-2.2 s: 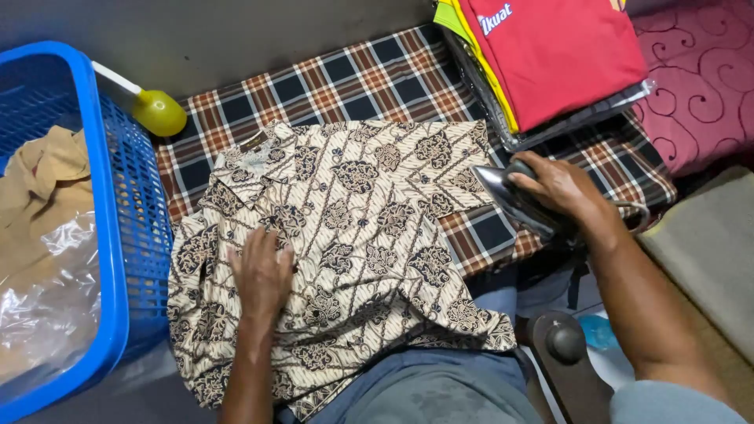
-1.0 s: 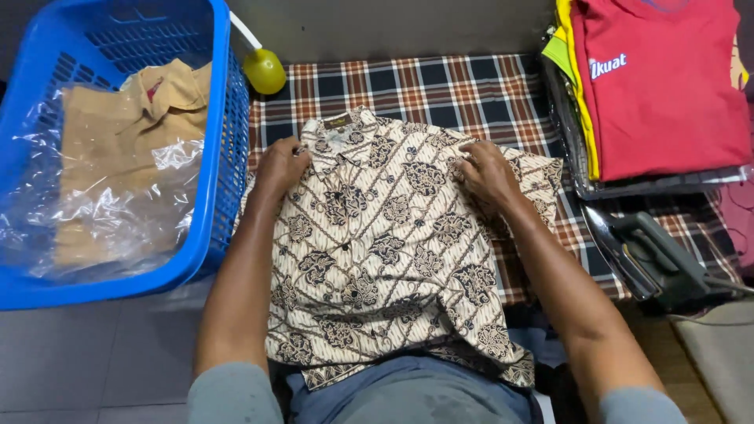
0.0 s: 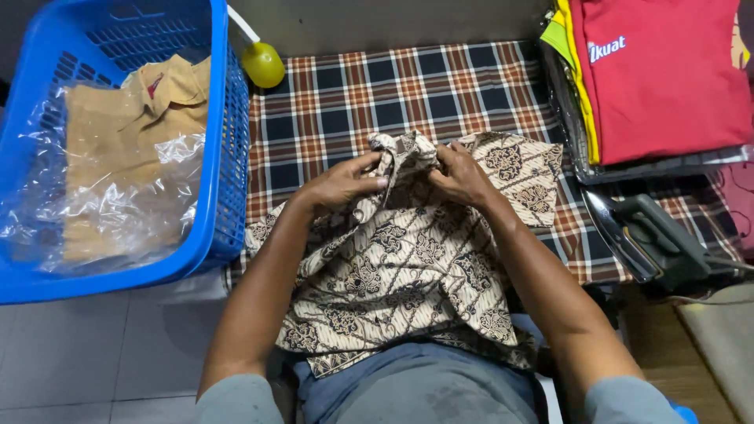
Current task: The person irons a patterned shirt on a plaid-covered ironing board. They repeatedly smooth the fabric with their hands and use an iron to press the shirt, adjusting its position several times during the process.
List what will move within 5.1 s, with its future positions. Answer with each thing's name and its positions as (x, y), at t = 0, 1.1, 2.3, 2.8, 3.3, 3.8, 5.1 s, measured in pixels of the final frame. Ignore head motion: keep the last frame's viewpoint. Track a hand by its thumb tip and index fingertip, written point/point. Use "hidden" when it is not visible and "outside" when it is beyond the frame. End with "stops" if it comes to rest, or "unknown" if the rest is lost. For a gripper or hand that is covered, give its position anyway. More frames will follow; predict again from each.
cream and brown patterned shirt: (395, 250) (497, 277) (421, 216) (421, 216) (423, 217) (418, 218) (414, 222)
left hand: (380, 182)/(378, 153) (407, 258)/(424, 222) (305, 154)/(296, 142) (318, 267)/(307, 257) (296, 169)/(280, 157) (302, 131)/(301, 133) (444, 211)/(440, 207)
right hand: (434, 173)/(439, 165) (663, 232)/(680, 186) (522, 154)/(536, 144) (496, 261)/(501, 269) (520, 136)/(529, 132) (491, 106)/(500, 99) (484, 115)/(484, 100)

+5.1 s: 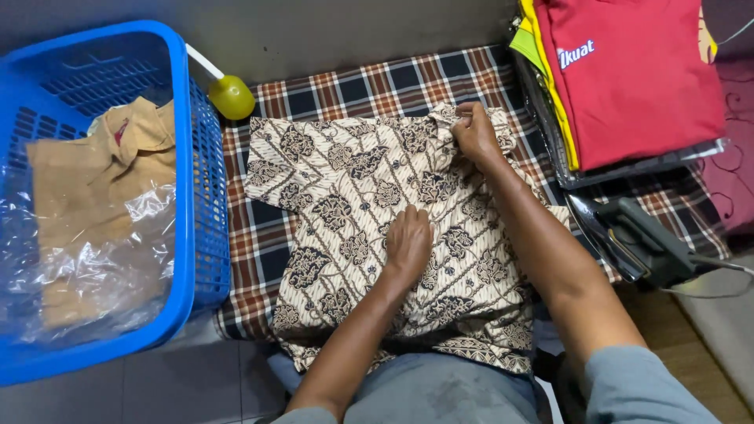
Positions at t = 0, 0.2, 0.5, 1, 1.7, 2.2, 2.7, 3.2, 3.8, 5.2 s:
left hand: (428, 227)/(425, 223) (425, 224)/(425, 222) (425, 240)/(422, 233) (431, 235)/(427, 233) (306, 130)/(307, 121) (292, 126)/(286, 124) (294, 129)/(287, 124) (427, 306)/(413, 301) (434, 306)/(428, 310) (425, 237)/(422, 236)
right hand: (459, 128)/(458, 113) (458, 121)/(468, 105) (451, 128)/(450, 115) (446, 142)/(445, 114) (429, 115)/(429, 108) (428, 122)/(434, 123) (434, 104)/(435, 92) (439, 186)/(437, 180) (429, 186)/(445, 183) (446, 150)/(451, 152)

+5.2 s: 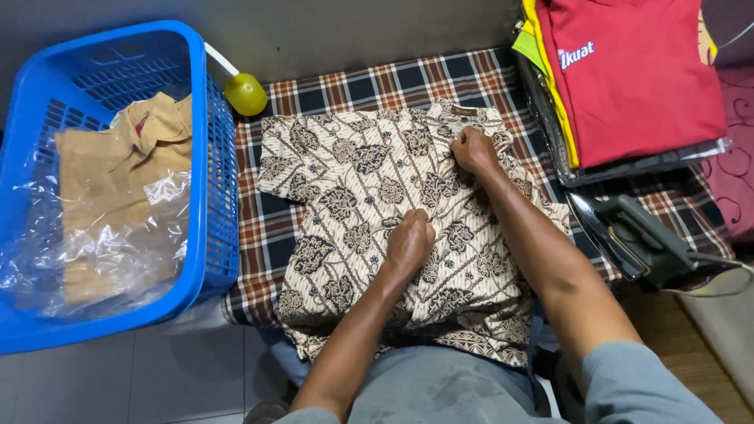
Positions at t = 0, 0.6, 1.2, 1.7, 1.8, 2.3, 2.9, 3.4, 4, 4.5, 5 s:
dark green clothes iron: (633, 239) (633, 239) (633, 239) (633, 239) (633, 239) (633, 239) (633, 239) (633, 239) (634, 235) (657, 241) (464, 194)
left hand: (429, 229)/(426, 228) (316, 190)/(304, 178) (316, 131)/(307, 115) (329, 118)/(318, 118) (324, 113)/(314, 117) (284, 131)/(263, 125) (267, 134)/(251, 133) (260, 170)/(253, 164) (434, 217)/(423, 188) (410, 232)/(409, 210) (346, 226)/(337, 211)
right hand: (451, 146)/(456, 148) (420, 108)/(427, 101) (421, 115)/(431, 106) (429, 111)/(436, 106) (429, 110)/(436, 104) (390, 150)/(394, 130) (388, 154)/(395, 134) (398, 152)/(401, 130) (627, 210)/(662, 214) (643, 221)/(678, 217) (440, 187)/(459, 172)

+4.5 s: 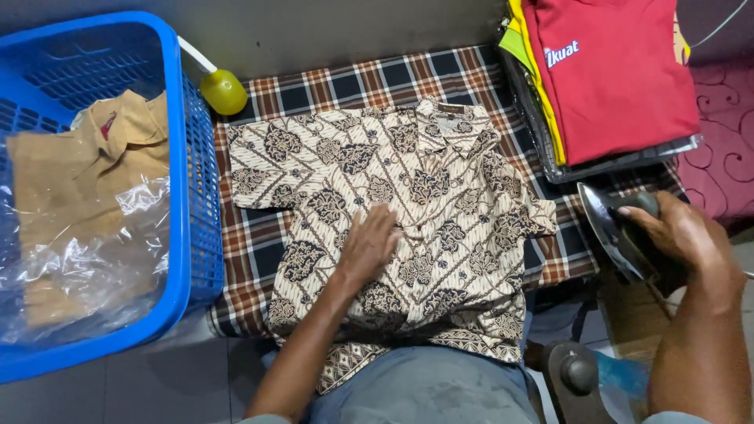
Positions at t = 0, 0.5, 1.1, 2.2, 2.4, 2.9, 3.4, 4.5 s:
dark green clothes iron: (636, 236) (455, 197) (392, 186) (390, 187) (393, 165) (398, 149) (394, 148) (369, 155)
left hand: (400, 235)/(397, 212) (334, 231)/(324, 215) (333, 233)/(324, 216) (391, 109)/(388, 108) (386, 109)/(381, 110) (365, 112)/(356, 112) (352, 100)/(344, 105) (271, 207)/(249, 199)
right hand: (624, 217)/(656, 213) (433, 190)/(451, 175) (374, 178)/(381, 159) (395, 158)/(402, 149) (402, 130)/(413, 125) (406, 113)/(410, 107) (392, 113)/(393, 106) (360, 128)/(352, 117)

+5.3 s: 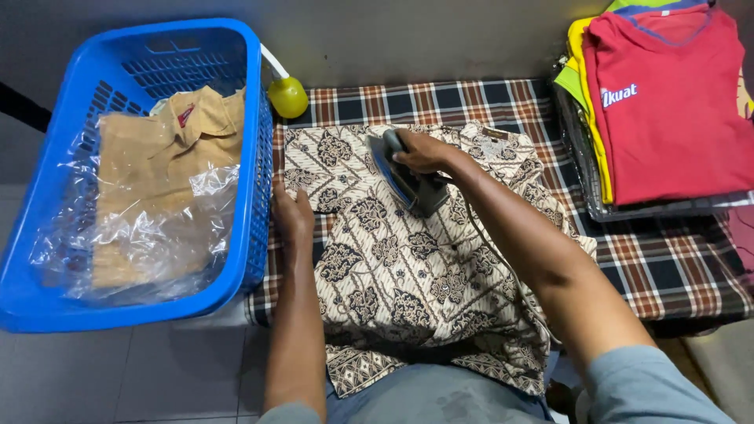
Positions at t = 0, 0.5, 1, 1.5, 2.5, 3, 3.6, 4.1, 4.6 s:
dark green clothes iron: (406, 174) (391, 166) (373, 158) (360, 158) (329, 154) (327, 155) (332, 164) (335, 181) (327, 184)
left hand: (304, 190)/(285, 181) (295, 199)/(294, 190) (294, 198)/(298, 190) (295, 199)/(298, 192) (299, 198)/(298, 191) (299, 199)/(298, 192) (299, 198)/(298, 192) (299, 201)/(294, 191) (303, 218)/(300, 215)
right hand: (395, 158)/(394, 140) (382, 166)/(379, 146) (356, 144)/(361, 131) (345, 152)/(344, 140) (316, 140)/(313, 126) (314, 142)/(308, 129) (321, 160)/(319, 151) (322, 179)/(316, 164) (312, 183)/(307, 172)

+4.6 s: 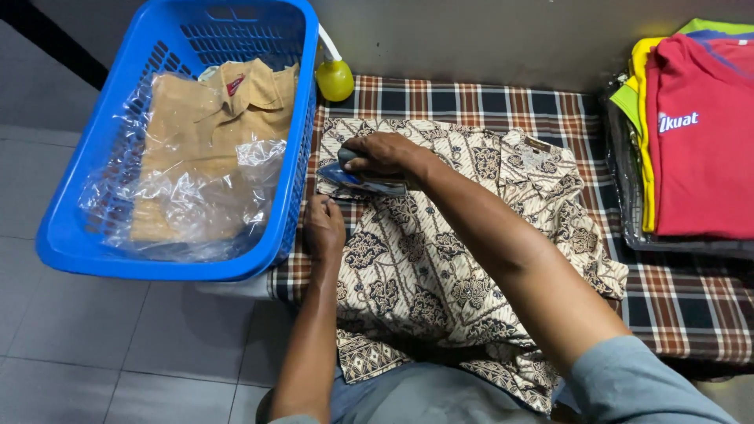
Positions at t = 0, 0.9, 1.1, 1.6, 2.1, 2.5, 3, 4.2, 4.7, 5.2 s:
dark green clothes iron: (363, 174) (366, 179) (367, 178) (386, 182) (407, 173) (378, 153) (407, 157) (404, 184) (450, 181) (460, 179)
left hand: (333, 204)/(331, 201) (331, 203)/(331, 201) (330, 205)/(329, 201) (330, 206)/(330, 203) (357, 182)/(346, 169) (357, 183)/(342, 168) (357, 185)/(341, 168) (338, 187)/(338, 171) (388, 174)/(380, 157) (391, 179)/(380, 161)
right hand: (349, 171)/(345, 159) (360, 184)/(348, 166) (360, 183)/(347, 165) (384, 186)/(365, 170) (391, 166)/(391, 147) (361, 139)/(362, 118) (396, 140)/(393, 120) (393, 173)/(386, 160) (430, 165)/(441, 143) (453, 148)/(458, 160)

